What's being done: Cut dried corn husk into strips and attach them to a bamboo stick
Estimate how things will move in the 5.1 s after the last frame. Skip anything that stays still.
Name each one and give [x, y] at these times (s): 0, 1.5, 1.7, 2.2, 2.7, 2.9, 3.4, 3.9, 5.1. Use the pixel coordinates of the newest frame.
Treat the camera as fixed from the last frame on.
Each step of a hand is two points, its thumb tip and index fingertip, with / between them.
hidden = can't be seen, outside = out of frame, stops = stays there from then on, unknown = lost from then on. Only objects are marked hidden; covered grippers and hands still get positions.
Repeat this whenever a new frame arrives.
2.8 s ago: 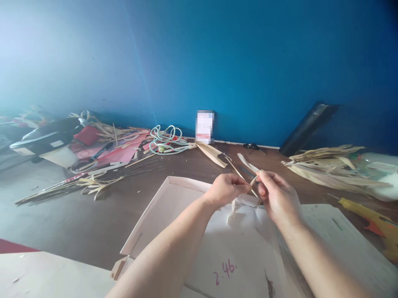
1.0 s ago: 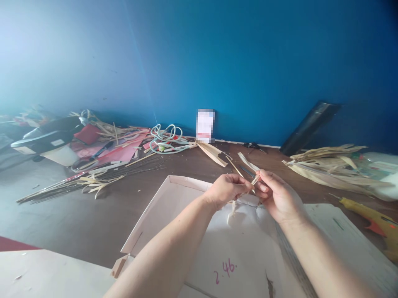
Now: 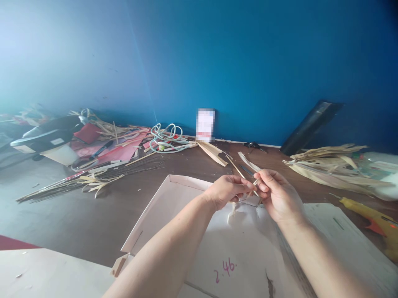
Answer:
narrow corn husk strip: [256, 182] [258, 179] [259, 178] [262, 176] [257, 176] stops
left hand: [255, 187]/[252, 191] [255, 180]/[253, 186] [257, 180]/[255, 185] [259, 181]/[261, 185] [256, 179]/[253, 184] stops
right hand: [262, 171]/[261, 173] [268, 171]/[265, 171] [271, 171]/[270, 172] [270, 169]/[264, 168] [266, 170]/[264, 170] stops

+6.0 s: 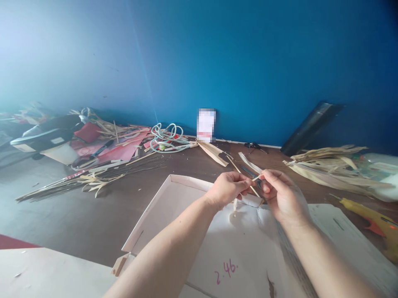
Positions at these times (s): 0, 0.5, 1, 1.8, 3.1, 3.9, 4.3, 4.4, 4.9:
right hand: [265, 172]/[265, 174] [266, 171]/[263, 172] [259, 173]/[253, 175] [255, 175]/[253, 178] [258, 176]/[257, 181] [257, 175]/[257, 180] [258, 175]/[256, 179] [258, 175]/[255, 178] [264, 172]/[257, 171]

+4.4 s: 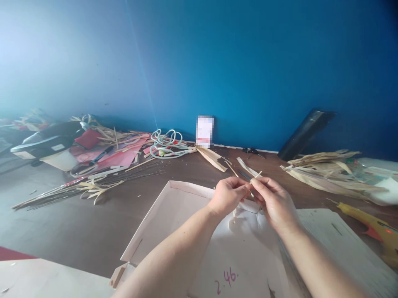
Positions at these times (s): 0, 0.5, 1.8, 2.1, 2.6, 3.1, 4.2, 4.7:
right hand: [256, 181]/[253, 184] [262, 178]/[254, 176] [259, 179]/[258, 179] [259, 180]/[254, 172] [260, 181]/[257, 179] [263, 178]/[258, 177] [267, 178]/[263, 182] [266, 177]/[261, 179]

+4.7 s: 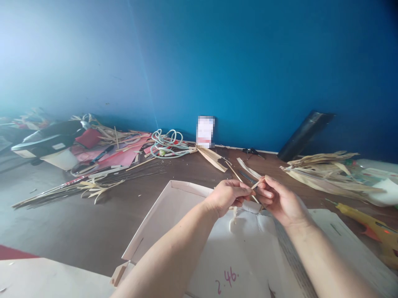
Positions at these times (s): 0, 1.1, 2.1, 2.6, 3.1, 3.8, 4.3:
narrow corn husk strip: [256, 184] [255, 186] [255, 185] [255, 184] [254, 184] [249, 181] [249, 178]
left hand: [254, 190]/[252, 193] [251, 193]/[251, 197] [253, 191]/[252, 195] [254, 189]/[253, 193] [250, 190]/[251, 194] [247, 187]/[247, 190] [245, 186]/[246, 190]
right hand: [266, 177]/[261, 179] [260, 178]/[259, 180] [262, 177]/[259, 181] [262, 178]/[260, 181] [261, 177]/[258, 180] [269, 174]/[266, 171] [292, 203]/[288, 200]

